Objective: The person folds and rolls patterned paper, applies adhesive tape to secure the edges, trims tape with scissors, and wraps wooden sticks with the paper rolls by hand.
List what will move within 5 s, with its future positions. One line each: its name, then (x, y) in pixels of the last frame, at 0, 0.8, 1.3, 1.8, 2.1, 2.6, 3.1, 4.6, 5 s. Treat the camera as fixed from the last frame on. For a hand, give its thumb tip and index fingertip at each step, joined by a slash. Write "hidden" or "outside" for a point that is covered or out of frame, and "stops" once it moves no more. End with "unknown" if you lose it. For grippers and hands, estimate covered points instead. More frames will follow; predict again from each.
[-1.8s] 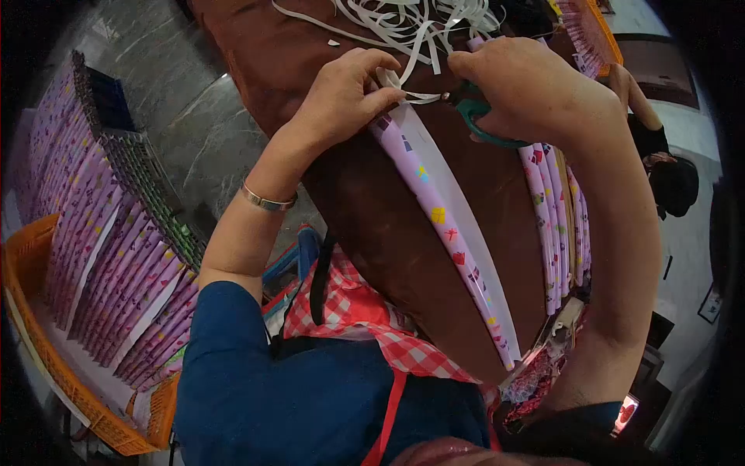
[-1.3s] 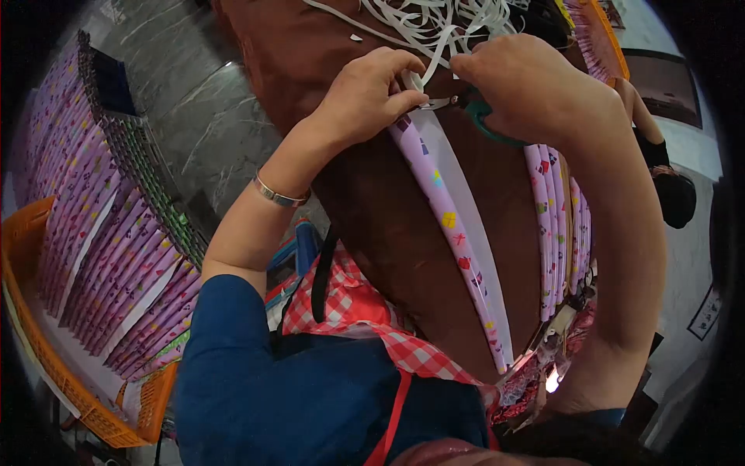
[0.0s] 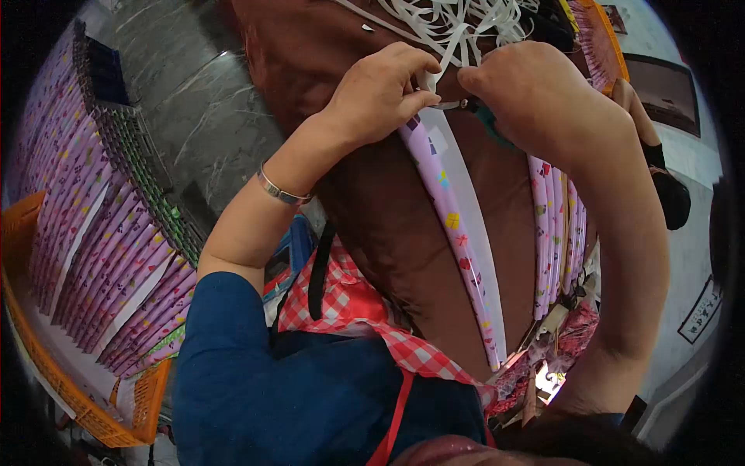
purple patterned paper roll with loose white edge: (463, 230) (468, 281) (468, 281) (468, 281) (468, 281) (468, 281) (468, 281) (458, 297) (457, 297)
teal-handled scissors: (474, 105) (507, 159) (508, 197) stops
small white tape roll: (424, 82) (422, 63) (421, 51) (523, 305) (512, 356) (509, 364) (509, 366) (497, 361) (498, 362)
left hand: (434, 99)/(433, 71) (427, 77)/(423, 59) (418, 53)/(413, 47) (520, 307)/(524, 303) (514, 359)/(511, 353) (508, 367)/(507, 363) (502, 368)/(505, 364) (502, 351)/(504, 350) (502, 349)/(505, 347)
right hand: (496, 102)/(484, 87) (515, 176)/(522, 153) (511, 220)/(522, 203) (479, 358)/(486, 359) (486, 378)/(491, 379) (501, 381)/(504, 383) (501, 376)/(505, 376) (494, 367)/(496, 368) (495, 367)/(498, 367)

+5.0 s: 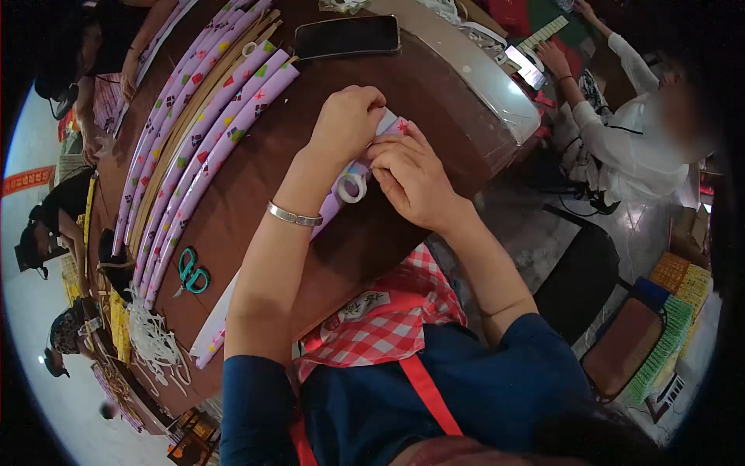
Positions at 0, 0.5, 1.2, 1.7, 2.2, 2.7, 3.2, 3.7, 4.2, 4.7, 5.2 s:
left hand: (379, 110)/(377, 99) (377, 109)/(379, 98) (376, 110)/(376, 107) (377, 109)/(375, 109) (368, 112)/(365, 113) (381, 108)/(376, 102) (381, 105)/(378, 101) (376, 113)/(374, 106) (375, 107)/(375, 103) (374, 111)/(371, 109) (372, 111)/(369, 103)

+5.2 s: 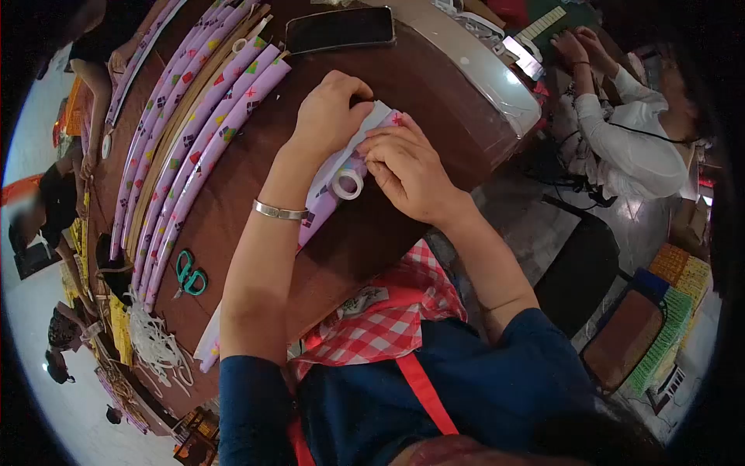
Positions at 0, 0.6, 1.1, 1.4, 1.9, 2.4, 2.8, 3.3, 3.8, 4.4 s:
small white tape roll: (347, 184) (347, 183) (348, 183) (347, 184) (347, 185) (347, 184) (347, 183) (339, 182) (349, 161) hidden

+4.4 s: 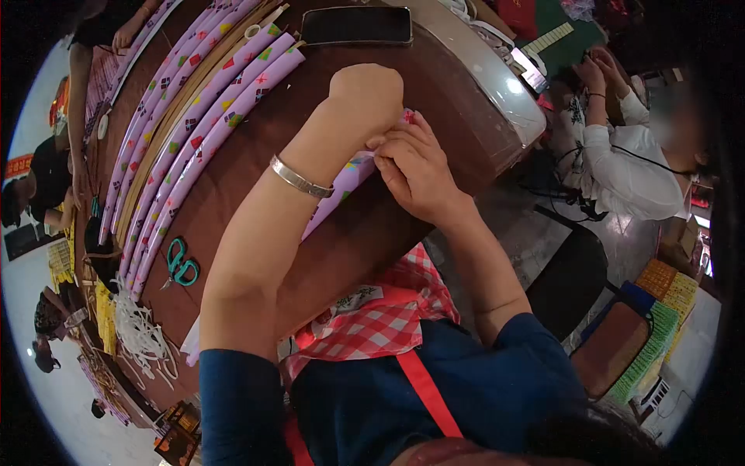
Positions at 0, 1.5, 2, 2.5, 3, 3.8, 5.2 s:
purple patterned paper roll with loose white edge: (329, 202) (307, 207) (296, 211) (294, 229) (295, 234) (249, 275) (249, 275)
small white tape roll: hidden (356, 149) (353, 150) (348, 154) (352, 156) (201, 265) (162, 309)
white tape backing strip: hidden hidden (347, 124) (270, 203) (288, 189) (232, 248) hidden
left hand: (383, 102)/(378, 101) (383, 100)/(370, 96) (327, 128)/(325, 130) (235, 227)/(233, 228) (209, 257)/(206, 253) (221, 261)/(205, 241) (166, 322)/(164, 305)
right hand: (379, 160)/(380, 153) (379, 160)/(383, 159) (379, 161)/(381, 156) (378, 157)/(378, 155) (377, 158)/(375, 156) (192, 264)/(185, 264) (199, 261)/(182, 260)

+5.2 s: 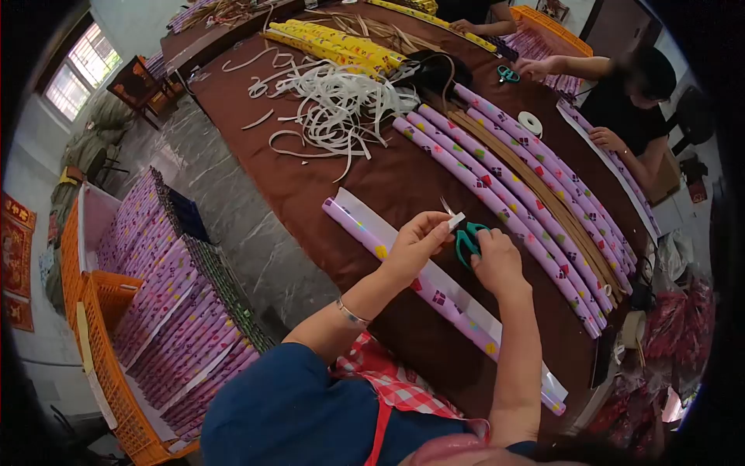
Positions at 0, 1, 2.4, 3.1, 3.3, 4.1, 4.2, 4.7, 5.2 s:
teal-handled scissors: (464, 234) (543, 347) (528, 394) (527, 397) (527, 397) (534, 393) (538, 391) (544, 382) (560, 365)
small white tape roll: (455, 221) (533, 290) (550, 363) (547, 370) (545, 374) (542, 345) (535, 313) hidden hidden
white tape backing strip: hidden hidden (569, 383) (569, 383) (569, 383) (569, 383) (569, 383) (570, 372) (570, 365)
left hand: (444, 226)/(452, 220) (523, 294)/(532, 276) (542, 361)/(557, 348) (539, 373)/(556, 361) (537, 380)/(552, 367) (539, 348)/(550, 339) (532, 319)/(541, 309) (544, 350)/(538, 347) (556, 331)/(556, 329)
right hand: (475, 258)/(481, 242) (525, 363)/(562, 339) (511, 406)/(543, 392) (509, 409)/(541, 394) (508, 408)/(541, 394) (514, 404)/(546, 394) (518, 402)/(552, 393) (534, 403)/(565, 384) (557, 379)/(577, 365)

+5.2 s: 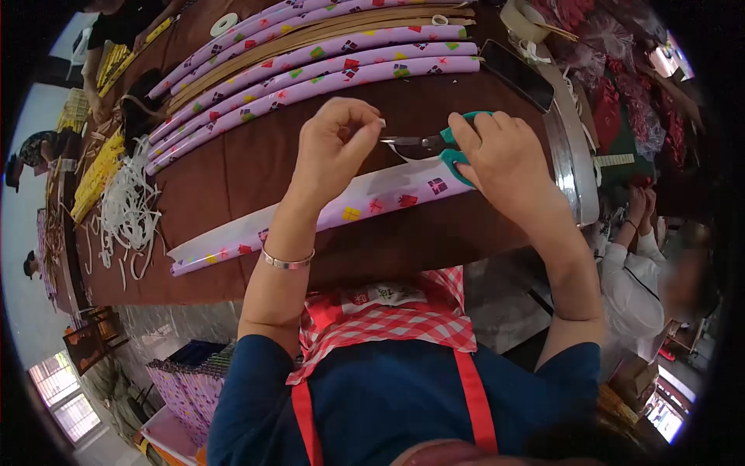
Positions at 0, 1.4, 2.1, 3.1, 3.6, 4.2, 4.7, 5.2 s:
purple patterned paper roll with loose white edge: (347, 204) (347, 204) (250, 252) (255, 243) stops
teal-handled scissors: (440, 144) (401, 109) stops
white tape backing strip: (399, 154) (387, 187) (386, 204) (397, 203) (399, 203) (389, 204) (380, 200) (381, 189)
left hand: (377, 128)/(376, 126) (382, 163)/(375, 158) (393, 186)/(390, 175) (404, 194)/(400, 180) (403, 192)/(400, 177) (393, 194)/(391, 181) (392, 192)/(389, 182) (398, 198)/(391, 185)
right hand: (464, 156)/(459, 122) (409, 108)/(411, 95) (410, 185)/(409, 172) (419, 188)/(421, 180) (421, 185)/(422, 180) (412, 189)/(419, 178) (408, 190)/(411, 182) (407, 194)/(411, 189)

